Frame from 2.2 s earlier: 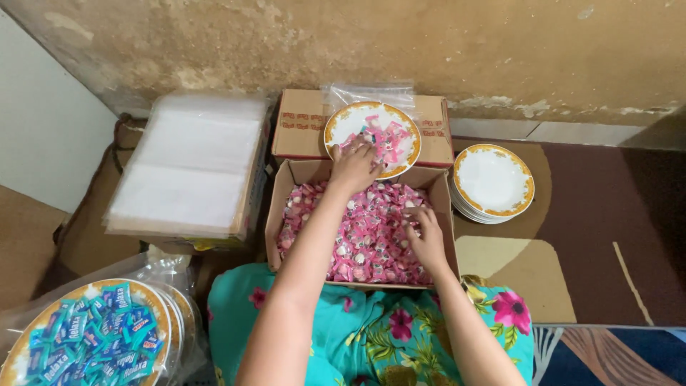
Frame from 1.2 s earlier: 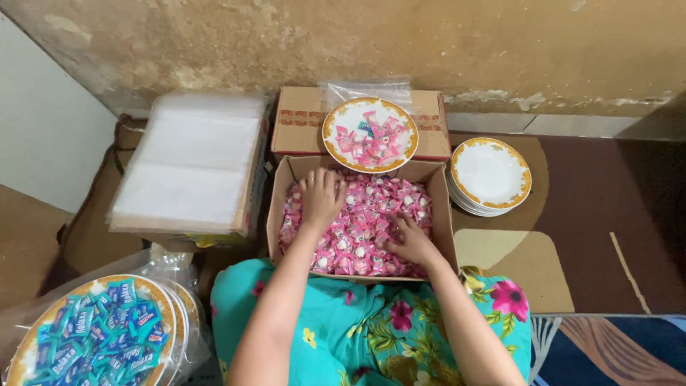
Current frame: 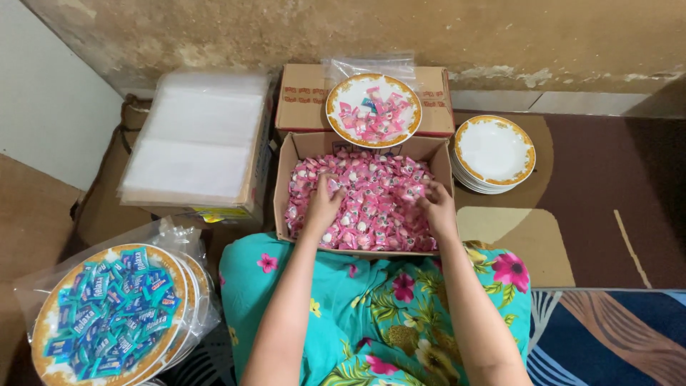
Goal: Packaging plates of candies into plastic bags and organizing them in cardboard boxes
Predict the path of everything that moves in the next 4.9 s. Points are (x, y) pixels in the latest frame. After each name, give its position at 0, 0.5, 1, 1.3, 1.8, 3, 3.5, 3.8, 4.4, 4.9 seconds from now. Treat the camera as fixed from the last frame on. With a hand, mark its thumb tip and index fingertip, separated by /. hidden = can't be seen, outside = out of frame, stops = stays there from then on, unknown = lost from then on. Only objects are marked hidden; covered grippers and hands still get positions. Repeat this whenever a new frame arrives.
handful of pink wrapped candies: (418, 194) (413, 197) (407, 198) (397, 211) (409, 197) hidden hidden hidden hidden hidden
handful of pink wrapped candies: (334, 187) (336, 191) (330, 188) (329, 189) (329, 187) (371, 127) hidden hidden hidden hidden
left hand: (345, 190)/(337, 179) (341, 196)/(339, 185) (337, 191)/(333, 183) (335, 191)/(332, 184) (335, 189)/(332, 184) (379, 143)/(378, 123) (355, 208)/(353, 186) (346, 215)/(350, 197) (339, 196)/(340, 184) (330, 187)/(331, 178)
right hand: (417, 197)/(423, 181) (406, 205)/(410, 193) (410, 207)/(406, 189) (390, 226)/(392, 210) (405, 194)/(405, 185) (418, 175)/(422, 165) (386, 217)/(384, 190) (385, 226)/(378, 203) (413, 199)/(412, 193) (414, 197)/(414, 190)

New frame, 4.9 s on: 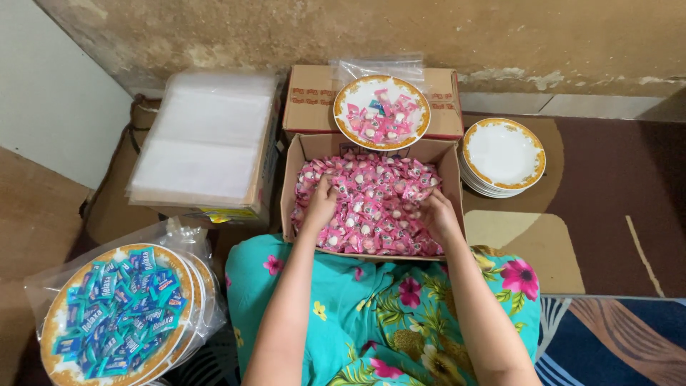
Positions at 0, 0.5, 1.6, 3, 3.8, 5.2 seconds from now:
handful of pink wrapped candies: (334, 186) (334, 185) (368, 130) hidden hidden hidden
handful of pink wrapped candies: hidden hidden hidden (405, 202) (412, 128) hidden
handful of pink wrapped candies: hidden hidden hidden (340, 195) (334, 184) (354, 120)
left hand: (336, 190)/(337, 181) (339, 190)/(338, 181) (382, 145)/(380, 134) (341, 202)/(345, 194) (341, 195)/(340, 182) (369, 144)/(352, 125)
right hand: (420, 201)/(420, 193) (417, 197)/(415, 192) (424, 191)/(426, 184) (405, 210)/(401, 196) (417, 138)/(412, 119) (405, 200)/(402, 181)

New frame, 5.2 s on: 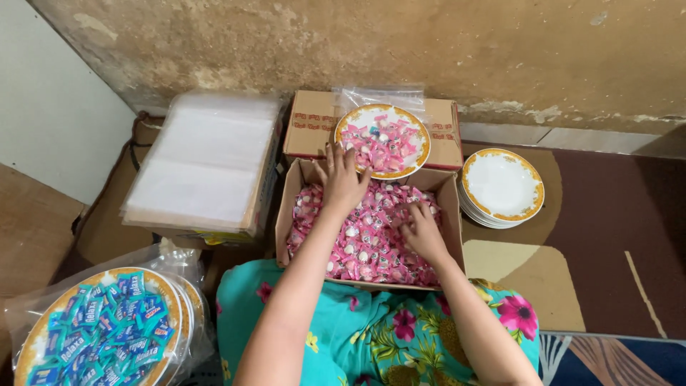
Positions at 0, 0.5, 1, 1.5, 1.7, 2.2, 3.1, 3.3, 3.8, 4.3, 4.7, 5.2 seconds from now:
handful of pink wrapped candies: hidden hidden hidden (416, 226) (414, 225) (413, 162) hidden hidden hidden hidden hidden hidden
handful of pink wrapped candies: hidden hidden hidden (342, 218) (341, 216) (344, 219) (370, 149) hidden hidden hidden hidden hidden
handful of pink wrapped candies: hidden hidden hidden hidden hidden hidden hidden hidden hidden (410, 227) (416, 227) (420, 171)
left hand: (370, 171)/(354, 151) (354, 183)/(349, 166) (351, 238)/(352, 221) (343, 229)/(348, 219) (341, 225)/(344, 215) (343, 236)/(355, 226) (374, 168)/(384, 155) (352, 179)/(355, 163) (341, 235)/(343, 214) (342, 223)/(343, 213) (341, 220)/(344, 212) (334, 215)/(337, 199)
right hand: (404, 228)/(402, 208) (402, 233)/(404, 215) (398, 247)/(391, 235) (412, 219)/(413, 216) (417, 219)/(413, 218) (409, 162)/(410, 153) (421, 207)/(423, 198) (412, 217)/(414, 206) (388, 252)/(381, 231) (405, 225)/(406, 215) (419, 221)/(420, 212) (427, 166)/(428, 161)

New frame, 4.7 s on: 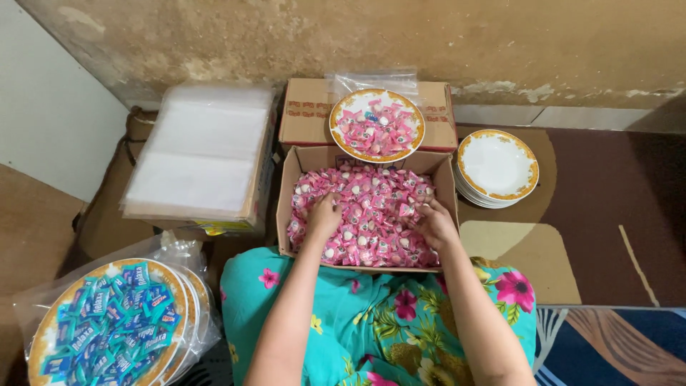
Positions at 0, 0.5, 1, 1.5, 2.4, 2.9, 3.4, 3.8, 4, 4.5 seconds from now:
handful of pink wrapped candies: (414, 212) (415, 155) (415, 140) hidden hidden hidden hidden hidden hidden hidden
handful of pink wrapped candies: (334, 200) (331, 194) (341, 161) (350, 130) hidden hidden hidden hidden hidden hidden
left hand: (340, 208)/(342, 200) (332, 204)/(334, 188) (342, 165)/(349, 154) (350, 141)/(348, 136) (352, 136)/(348, 114) (347, 130)/(345, 118) (341, 160)/(340, 157) (356, 220)/(351, 190) (349, 218)/(354, 203) (339, 200)/(344, 189)
right hand: (416, 206)/(417, 197) (422, 150)/(423, 145) (421, 139)/(421, 133) (395, 138)/(397, 120) (369, 151)/(367, 129) (366, 142)/(366, 123) (373, 154)/(374, 151) (378, 225)/(379, 198) (385, 232)/(381, 215) (412, 205)/(416, 200)

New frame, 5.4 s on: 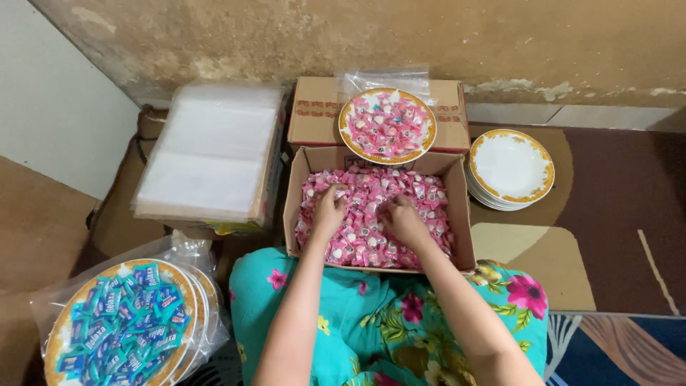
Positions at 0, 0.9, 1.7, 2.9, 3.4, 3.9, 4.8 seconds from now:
handful of pink wrapped candies: (385, 208) (422, 144) hidden hidden hidden hidden hidden
handful of pink wrapped candies: hidden hidden (405, 223) (419, 135) hidden hidden hidden
handful of pink wrapped candies: hidden hidden (344, 192) (330, 190) (383, 132) hidden hidden
left hand: (347, 202)/(350, 190) (340, 184)/(348, 172) (351, 203)/(347, 192) (337, 192)/(341, 188) (387, 143)/(391, 125) (355, 195)/(356, 185) (353, 210)/(352, 198)
right hand: (383, 222)/(386, 212) (417, 151)/(417, 139) (399, 238)/(396, 213) (412, 140)/(417, 123) (424, 183)/(425, 173) (383, 163)/(377, 146) (398, 224)/(399, 207)

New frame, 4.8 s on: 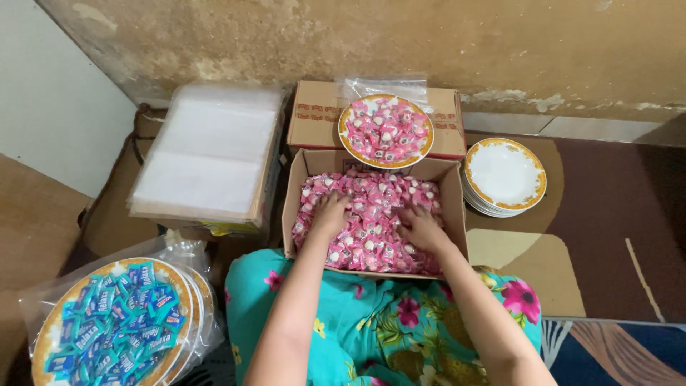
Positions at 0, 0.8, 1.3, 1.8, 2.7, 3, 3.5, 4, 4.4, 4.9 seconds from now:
handful of pink wrapped candies: hidden (415, 224) (411, 226) (408, 218) (421, 164) (422, 147) hidden hidden hidden hidden
handful of pink wrapped candies: hidden (341, 198) (343, 199) (343, 197) (342, 196) (340, 174) (366, 140) hidden hidden hidden
handful of pink wrapped candies: hidden hidden hidden hidden hidden hidden hidden hidden (409, 216) (419, 202)
left hand: (351, 214)/(350, 202) (343, 205)/(348, 196) (346, 206)/(349, 198) (344, 205)/(351, 195) (343, 207)/(350, 190) (339, 178)/(344, 163) (376, 160)/(380, 135) (356, 228)/(357, 210) (347, 213)/(356, 193) (349, 207)/(351, 193)
right hand: (395, 228)/(396, 212) (410, 230)/(414, 222) (409, 236)/(406, 224) (403, 228)/(404, 214) (424, 163)/(426, 158) (425, 160)/(430, 137) (429, 207)/(432, 194) (391, 243)/(386, 223) (409, 211)/(408, 209) (417, 213)/(418, 191)

